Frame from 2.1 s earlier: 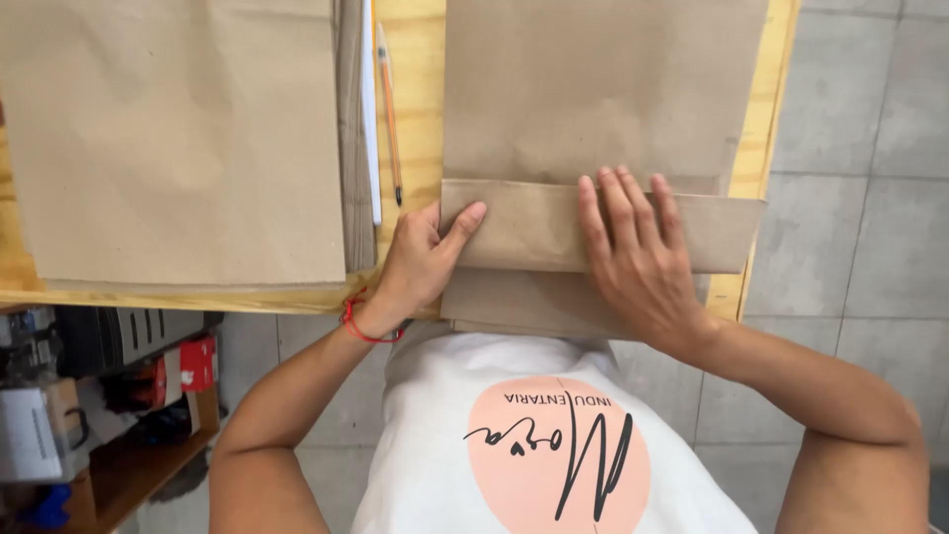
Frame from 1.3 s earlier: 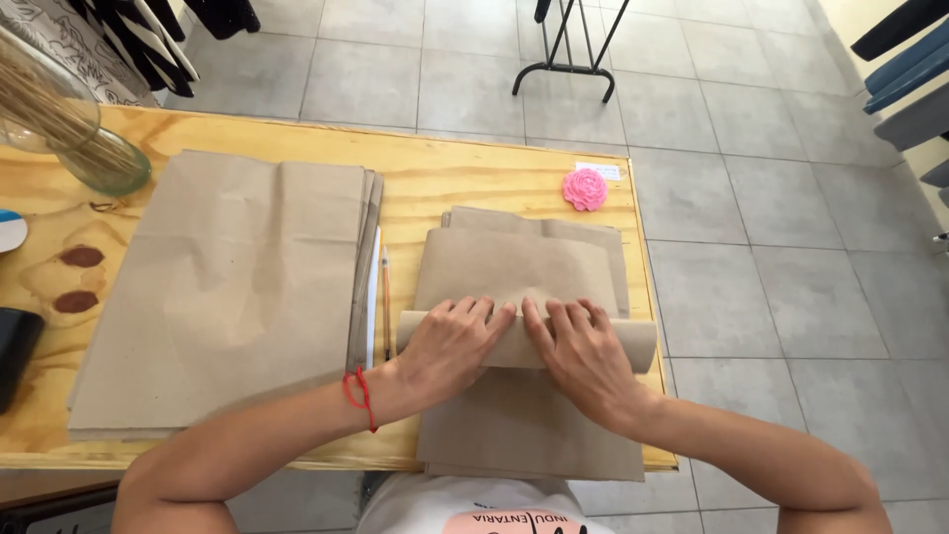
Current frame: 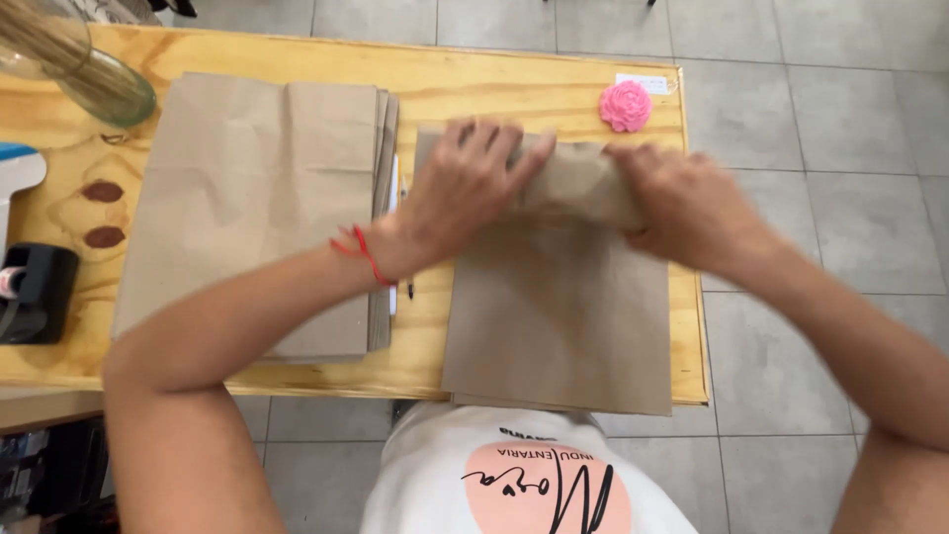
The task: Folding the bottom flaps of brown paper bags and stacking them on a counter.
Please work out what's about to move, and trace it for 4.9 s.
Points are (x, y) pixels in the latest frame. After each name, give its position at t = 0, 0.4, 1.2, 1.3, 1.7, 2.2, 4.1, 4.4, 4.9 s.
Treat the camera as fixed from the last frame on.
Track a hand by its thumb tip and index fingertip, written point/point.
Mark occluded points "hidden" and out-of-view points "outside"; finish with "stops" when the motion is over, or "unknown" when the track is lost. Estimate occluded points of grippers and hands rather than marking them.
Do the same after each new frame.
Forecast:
brown paper bag: (560, 181) (611, 156) (546, 264) (546, 271) (549, 257) (547, 216) outside (694, 450) (570, 262)
left hand: (508, 160)/(545, 141) (482, 143)/(497, 98) (518, 295)/(538, 275) (508, 302)/(528, 281) (514, 268)/(507, 236) (530, 179)/(498, 179) (549, 452)/(547, 425) (402, 404)/(393, 376) (242, 291)/(234, 264)
right hand: (630, 241)/(611, 162) (725, 198)/(702, 142) (606, 304)/(583, 274) (608, 317)/(583, 281) (597, 275)/(603, 261) (575, 185)/(588, 192) outside unknown

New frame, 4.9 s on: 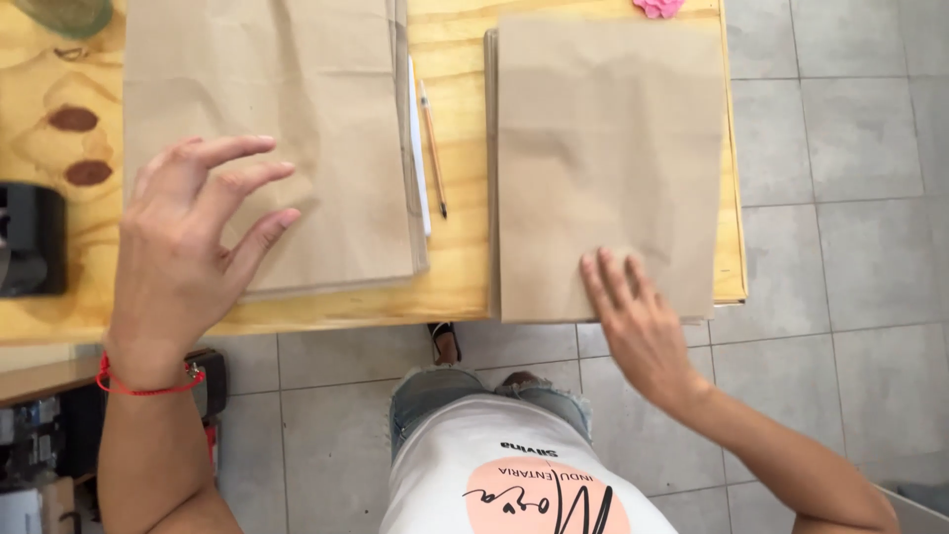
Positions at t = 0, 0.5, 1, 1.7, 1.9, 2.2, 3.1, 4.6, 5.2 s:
brown paper bag: (267, 111) (267, 111) (267, 111) (267, 111) (267, 111) (272, 145) (696, 108) (595, 178) (599, 175)
left hand: (294, 202)/(283, 170) (572, 105)/(576, 62) (572, 94)/(539, 35) (436, 245)/(402, 187) (425, 288)/(390, 219) (370, 263)/(388, 241) outside (505, 256)/(536, 236) (588, 274)/(609, 242)
right hand: (633, 305)/(588, 259) (600, 98)/(614, 47) (619, 87)/(644, 38) (714, 64)/(732, 17) (660, 117)/(654, 74) (639, 148)/(615, 100) (897, 89)/(886, 36) (700, 224)/(663, 223) (659, 271)/(627, 255)

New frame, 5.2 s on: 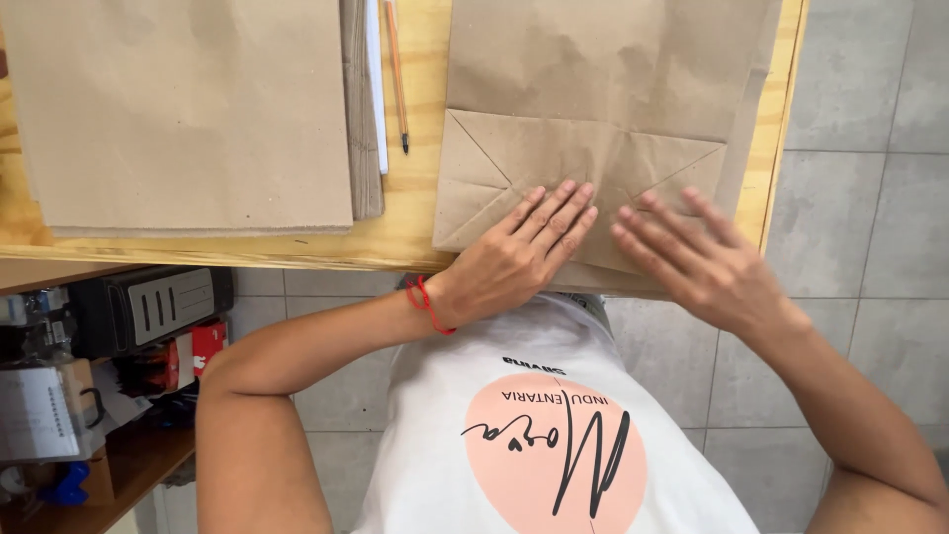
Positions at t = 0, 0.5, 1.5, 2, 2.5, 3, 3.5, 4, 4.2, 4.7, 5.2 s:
brown paper bag: (601, 119) (600, 123) (611, 99) (611, 91) (606, 104) (591, 85) (617, 160) (619, 121) (623, 107) (616, 96) (694, 57)
left hand: (565, 245)/(596, 208) (495, 232)/(528, 215) (477, 171)/(494, 169) (489, 131)/(440, 172) (491, 181)/(436, 211) (475, 176)/(483, 170) (511, 218)/(538, 214) (515, 205)/(454, 193) (501, 160)/(457, 184) (496, 121)/(460, 153) (487, 26)/(425, 98)
right hand: (649, 251)/(613, 228) (672, 223)/(644, 221) (723, 238)/(708, 211) (698, 196)/(706, 212) (724, 145)/(727, 188) (703, 187)/(693, 173) (712, 233)/(675, 213) (695, 179)/(692, 165) (680, 199)/(690, 184) (686, 154)/(707, 183) (883, 70)/(909, 98)

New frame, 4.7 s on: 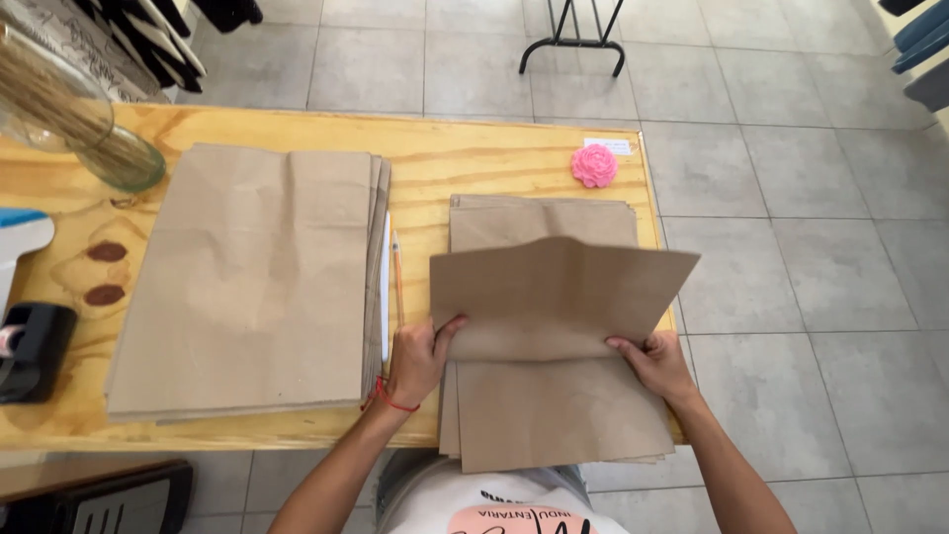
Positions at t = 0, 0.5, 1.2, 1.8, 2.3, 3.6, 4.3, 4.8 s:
brown paper bag: (546, 304) (574, 283) (541, 307) (520, 233) (545, 423) (637, 306) (605, 304) (542, 316)
left hand: (461, 323)/(435, 348) (449, 273)/(412, 311) (555, 229)/(544, 219) (760, 471)/(727, 276) (690, 443)/(547, 378) (474, 338)/(488, 251) (464, 300)/(474, 225) (540, 214)/(541, 196)
right hand: (607, 342)/(628, 362) (689, 285)/(710, 300) (682, 220)/(778, 115) (635, 405)/(671, 309) (719, 373)/(719, 368) (798, 296)/(810, 264) (789, 374)/(788, 325) outside/(567, 440)

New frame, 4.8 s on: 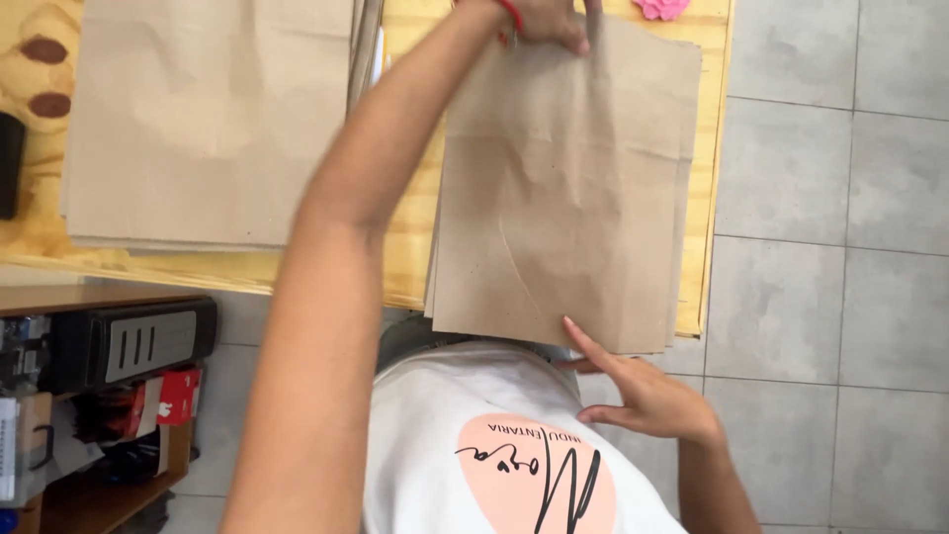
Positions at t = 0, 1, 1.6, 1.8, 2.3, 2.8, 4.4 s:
stack of brown paper bags: (560, 208) (581, 142) (687, 37) (692, 27) (664, 106) (660, 224) (784, 182)
left hand: (585, 54)/(591, 29) (508, 112)/(478, 81) (506, 81)/outside (504, 94)/outside (502, 138)/(496, 15) (566, 194)/(658, 102) (514, 244)/(577, 137)
right hand: (579, 424)/(572, 322) (676, 136)/(687, 117) (788, 109)/(858, 34) (815, 125)/(871, 18) (823, 80)/outside outside (872, 178)/(877, 141)

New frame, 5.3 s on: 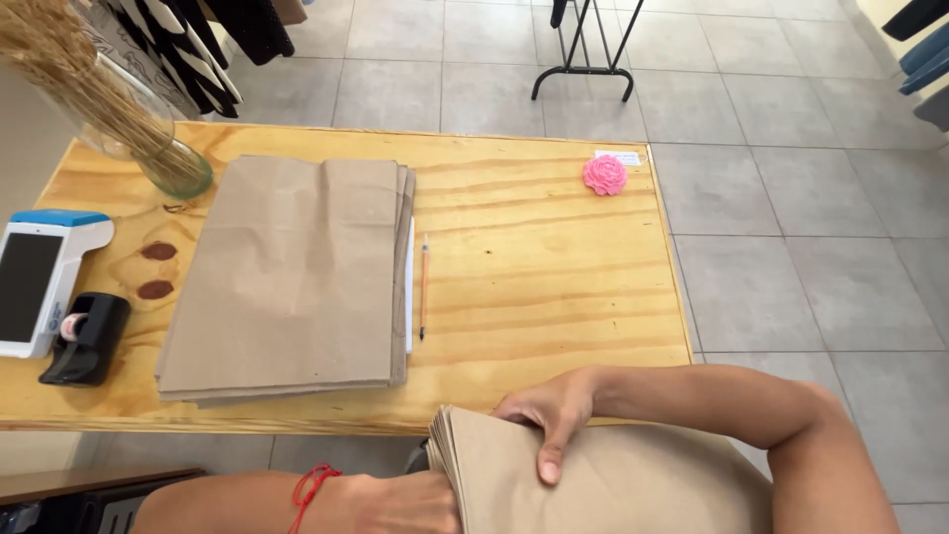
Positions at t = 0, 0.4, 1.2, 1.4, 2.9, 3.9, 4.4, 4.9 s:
stack of brown paper bags: (608, 482) (600, 357) (548, 305) stops
brown paper bag: (289, 270) (289, 270) (289, 270) (289, 270) (295, 267) (613, 313) (561, 287) (549, 305)
left hand: (442, 522)/(409, 529) (700, 472)/(711, 443) (536, 237)/(536, 209) (540, 249)/(537, 216) (371, 358)/(375, 331) (491, 273)/(487, 266) (480, 228)/(456, 232) (475, 248)/(471, 216)
right hand: (554, 473)/(494, 468) (632, 295)/(588, 260) (555, 240)/(556, 206) (542, 248)/(540, 216) (601, 297)/(588, 267) (717, 311)/(693, 280) (656, 253)/(660, 236) (643, 249)/(628, 247)

